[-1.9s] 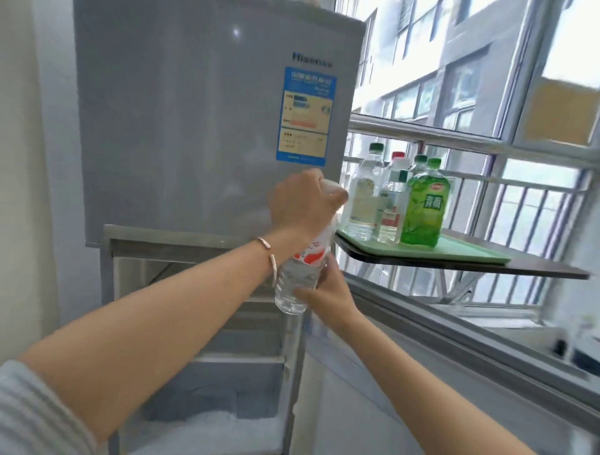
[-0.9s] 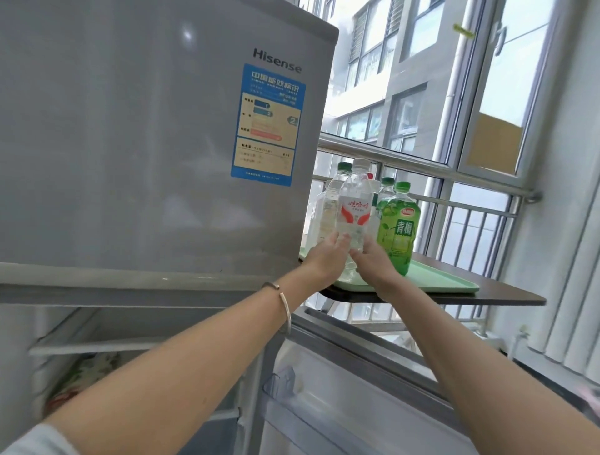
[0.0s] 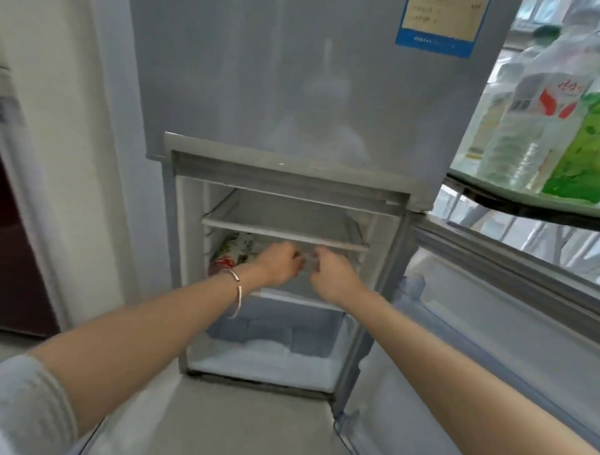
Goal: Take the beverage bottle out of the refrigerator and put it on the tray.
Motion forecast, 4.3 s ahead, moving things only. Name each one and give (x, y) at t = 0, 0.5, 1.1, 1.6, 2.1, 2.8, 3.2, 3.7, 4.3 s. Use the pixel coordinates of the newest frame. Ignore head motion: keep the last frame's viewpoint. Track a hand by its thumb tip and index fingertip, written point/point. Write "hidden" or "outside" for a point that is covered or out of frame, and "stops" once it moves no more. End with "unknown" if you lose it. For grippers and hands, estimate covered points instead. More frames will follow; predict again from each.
clear water bottle with red and white label: hidden (254, 264) (280, 269) (317, 275) (514, 148) (590, 118) outside (591, 118) (591, 118)
left hand: (301, 260)/(296, 278) (263, 290)/(246, 272) (261, 258)/(265, 244) (360, 208)/(336, 212) outside outside/(591, 140) (583, 143)/(582, 153) (321, 233)/(320, 237) (236, 285)/(217, 272)
right hand: (312, 274)/(311, 260) (290, 318)/(291, 283) (300, 311)/(304, 275) (303, 326)/(307, 278) (465, 203)/(492, 182) (560, 169)/(547, 170) (566, 156)/(588, 145) (325, 245)/(318, 234) (261, 297)/(270, 270)

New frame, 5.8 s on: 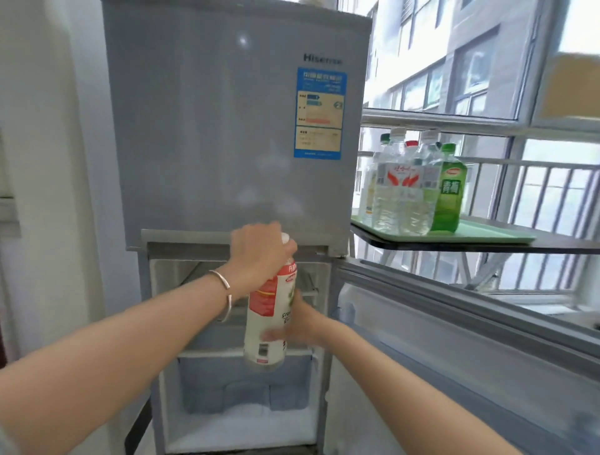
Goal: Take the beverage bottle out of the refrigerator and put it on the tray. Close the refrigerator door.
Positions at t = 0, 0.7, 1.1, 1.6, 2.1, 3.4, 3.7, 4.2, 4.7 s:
juice bottle with red, cream and green label: (271, 305) (448, 159) (472, 168) (452, 178) (458, 181) (458, 181) (458, 181) hidden hidden
gray lower refrigerator door: (459, 375) (459, 375) (459, 375) (459, 375) (459, 375) (303, 412) (268, 421) (252, 389) (268, 352)
left hand: (288, 239)/(273, 243) (449, 114)/(421, 130) (466, 184)/(461, 182) (463, 199)/(458, 202) (455, 250)/(454, 239) (337, 300)/(345, 302) (278, 317)/(275, 292) (150, 307)/(175, 264) (198, 298)/(184, 263)
right hand: (259, 343)/(277, 294) (416, 186)/(456, 170) (453, 190)/(488, 177) (445, 200)/(455, 192) (475, 258)/(477, 236) (373, 393)/(342, 345) (289, 370)/(294, 309) (220, 336)/(236, 283) (213, 309)/(226, 259)

